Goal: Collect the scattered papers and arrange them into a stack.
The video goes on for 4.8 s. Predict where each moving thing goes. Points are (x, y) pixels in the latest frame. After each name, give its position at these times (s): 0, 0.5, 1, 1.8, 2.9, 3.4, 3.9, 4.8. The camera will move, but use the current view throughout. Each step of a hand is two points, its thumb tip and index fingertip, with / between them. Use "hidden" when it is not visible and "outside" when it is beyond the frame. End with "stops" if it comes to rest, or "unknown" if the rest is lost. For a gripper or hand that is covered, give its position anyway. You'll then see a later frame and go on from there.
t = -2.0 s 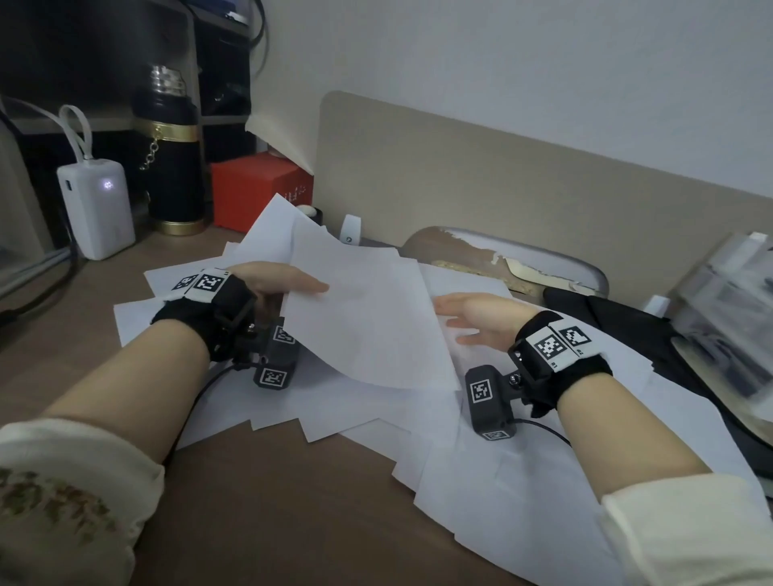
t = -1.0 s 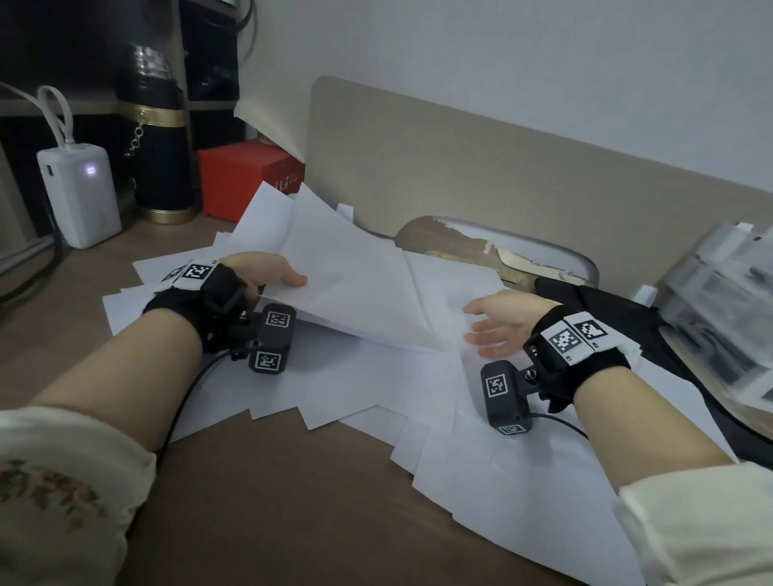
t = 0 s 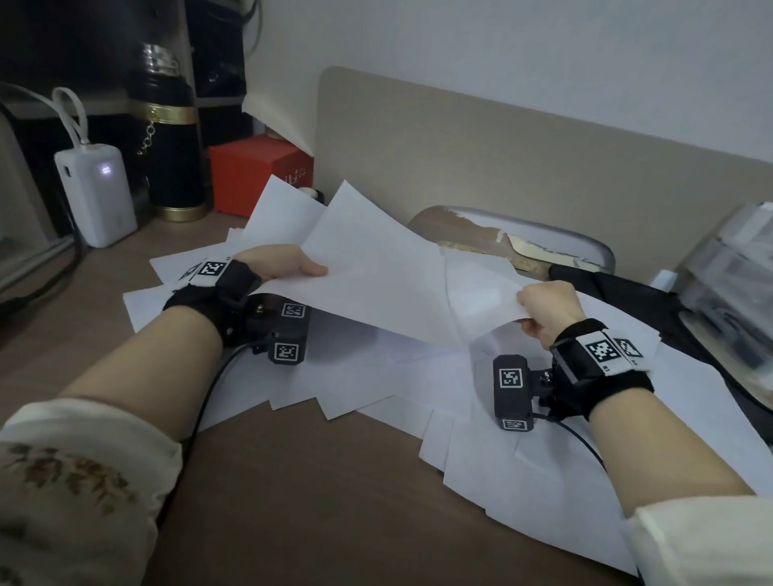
stack of white paper: (377, 268) (404, 305) (426, 238) (454, 178) (464, 186) (458, 184) (457, 184) (419, 199)
left hand: (325, 272)/(324, 282) (358, 282)/(359, 288) (364, 231)/(371, 227) (382, 182)/(351, 141) outside (394, 12)/(381, 32) (405, 179)/(411, 141) (377, 225)/(372, 214)
right hand: (526, 303)/(518, 298) (465, 309)/(456, 321) (477, 276)/(477, 251) (489, 248)/(503, 223) (582, 27)/(592, 57) (597, 63)/(616, 100) (501, 154)/(517, 137) (445, 202)/(464, 211)

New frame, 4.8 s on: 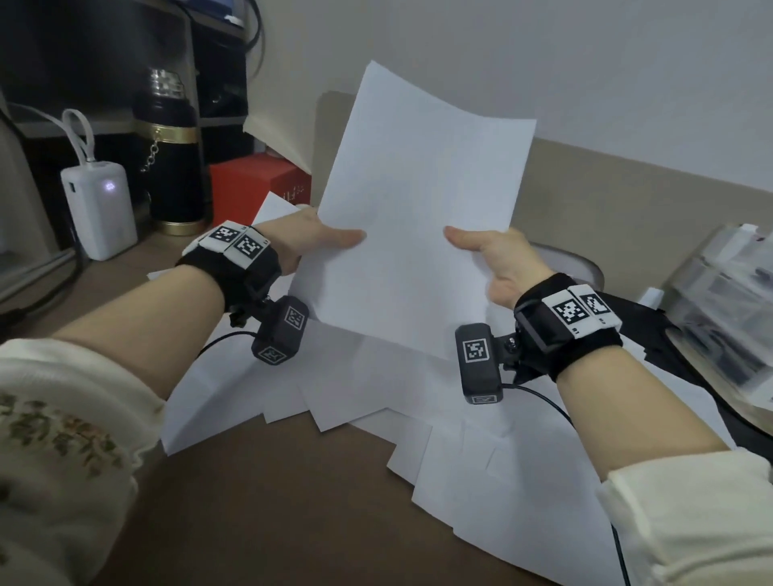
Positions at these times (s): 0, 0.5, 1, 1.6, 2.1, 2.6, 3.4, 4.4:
stack of white paper: (411, 217) (311, 185) (310, 204) (314, 206) (327, 221) (329, 229) (332, 229) (412, 289)
white paper sheet: (280, 215) (280, 215) (296, 272) (254, 255) (366, 287) hidden hidden hidden
white paper sheet: hidden hidden hidden hidden (381, 336) (381, 336) (394, 317) (411, 350)
left hand: (370, 242)/(366, 231) (291, 233)/(289, 242) (293, 250)/(299, 265) (291, 252)/(304, 264) (301, 257)/(299, 270) (305, 263)/(305, 276) (306, 259)/(304, 272) (333, 268)/(333, 290)
right hand: (435, 221)/(454, 229) (412, 272)/(415, 288) (376, 287)/(375, 290) (329, 285)/(322, 287) (435, 287)/(421, 283) (434, 285)/(423, 291) (429, 299)/(437, 297) (460, 321)/(448, 313)

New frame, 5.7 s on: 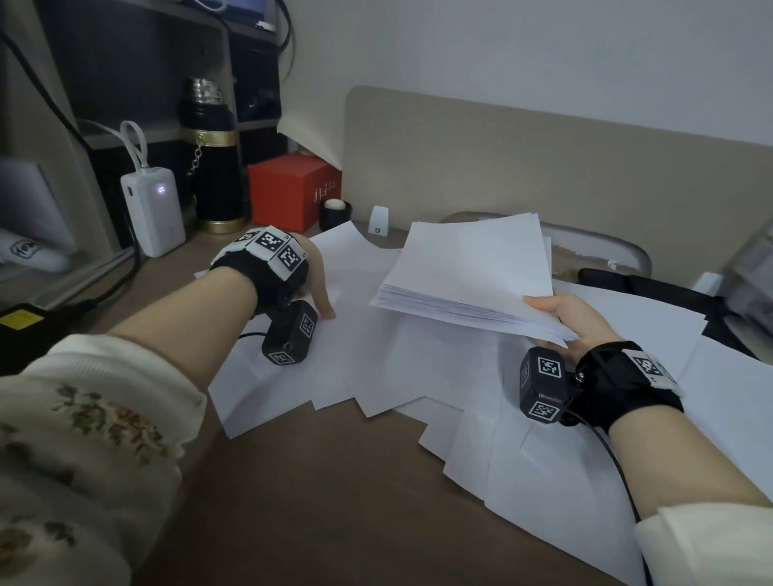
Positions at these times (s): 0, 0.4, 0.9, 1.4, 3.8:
stack of white paper: (473, 272) (469, 275) (464, 283) (467, 282) (531, 301)
bunch of loose white sheets: (356, 314) (333, 305) (329, 310) (321, 264) (423, 254)
left hand: (333, 323)/(299, 307) (299, 285)/(271, 272) (301, 281)/(283, 286) (275, 246)/(255, 252) (365, 253)/(356, 255)
right hand: (521, 301)/(509, 284) (519, 303)/(508, 287) (517, 306)/(506, 292) (518, 306)/(507, 288) (536, 295)/(526, 288)

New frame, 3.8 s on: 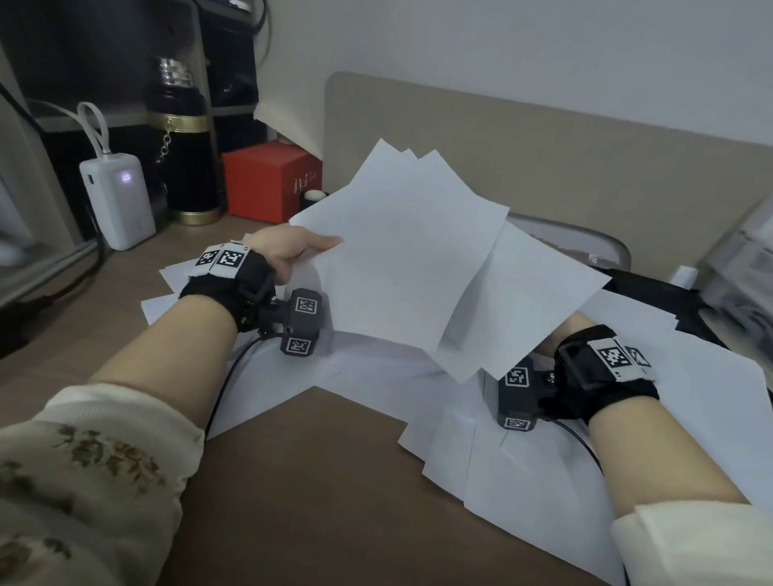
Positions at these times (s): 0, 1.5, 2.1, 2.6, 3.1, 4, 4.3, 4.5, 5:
stack of white paper: (513, 296) (450, 314) (424, 303) (421, 310) (425, 307) (448, 203) (441, 176) (437, 152) (444, 179)
bunch of loose white sheets: (405, 248) (407, 265) hidden hidden hidden hidden hidden hidden hidden
left hand: (345, 246)/(337, 248) (342, 252)/(350, 257) (365, 263)/(354, 285) (361, 271)/(342, 299) (364, 275)/(345, 300) (370, 205)/(375, 222) (380, 222)/(362, 198) (370, 212)/(363, 182) (375, 208)/(365, 179)
right hand: (518, 290)/(509, 283) (501, 307)/(487, 296) (497, 301)/(483, 317) (513, 306)/(510, 323) (488, 305)/(483, 312) (503, 268)/(504, 241) (501, 250)/(506, 223) (499, 246)/(503, 212) (491, 256)/(494, 226)

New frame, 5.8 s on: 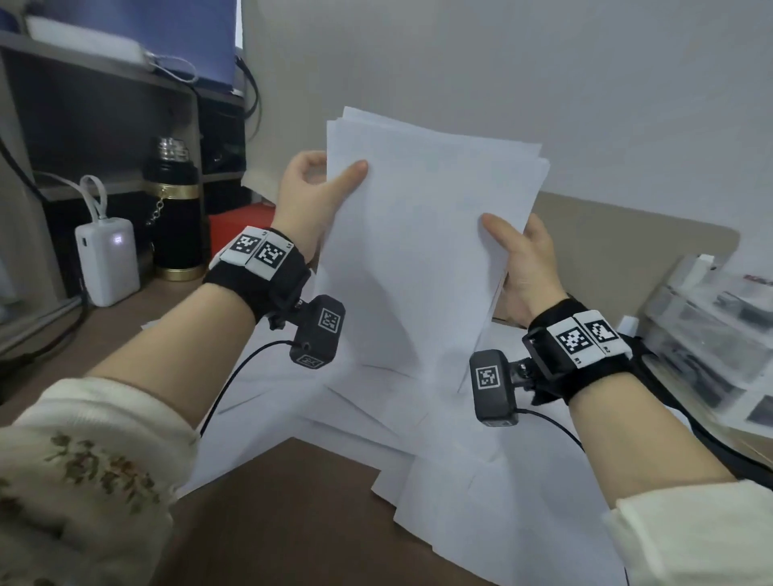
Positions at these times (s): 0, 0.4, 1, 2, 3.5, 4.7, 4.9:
stack of white paper: (423, 248) (424, 247) (421, 258) (418, 248) (396, 238) (405, 242) (406, 249)
left hand: (364, 166)/(339, 162) (378, 84)/(359, 113) (338, 107)/(346, 131) (361, 105)/(368, 126) (359, 127)/(337, 148) (365, 282)/(364, 266) (372, 278)/(364, 262)
right hand: (475, 222)/(487, 210) (514, 132)/(527, 161) (519, 133)/(504, 176) (466, 188)/(475, 182) (436, 172)/(452, 172) (417, 298)/(427, 278) (421, 288)/(431, 268)

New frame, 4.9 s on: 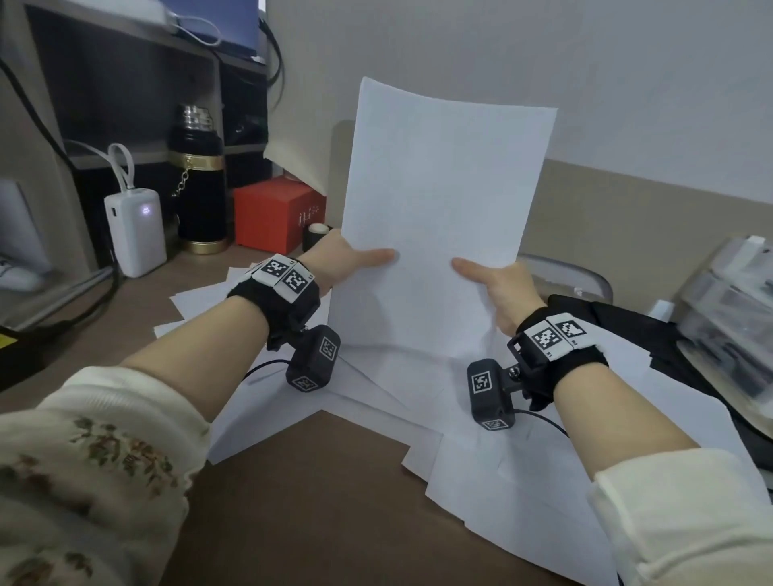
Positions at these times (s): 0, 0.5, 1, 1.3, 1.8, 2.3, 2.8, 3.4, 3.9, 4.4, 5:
stack of white paper: (437, 224) (400, 285) (399, 313) (395, 316) (396, 314) (393, 282) (389, 283) (392, 281) (397, 276) (400, 320) (420, 251)
white paper sheet: hidden (486, 332) (486, 332) (486, 332) (486, 332) (486, 332) (486, 332) (448, 364) (445, 329) hidden hidden
left hand: (401, 254)/(392, 237) (371, 285)/(370, 285) (363, 314)/(354, 313) (360, 317)/(352, 322) (360, 314)/(354, 321) (355, 307)/(354, 315) (353, 305)/(350, 316) (352, 305)/(350, 314) (358, 299)/(358, 308) (367, 312)/(371, 318) (377, 261)/(367, 252)
right hand: (451, 264)/(462, 245) (503, 287)/(507, 292) (513, 324)/(522, 323) (495, 325)/(498, 328) (482, 338)/(503, 340) (488, 323)/(502, 322) (504, 336)/(521, 332) (487, 345)/(500, 341) (474, 306)/(465, 297) (450, 337)/(442, 342) (469, 300)/(469, 275)

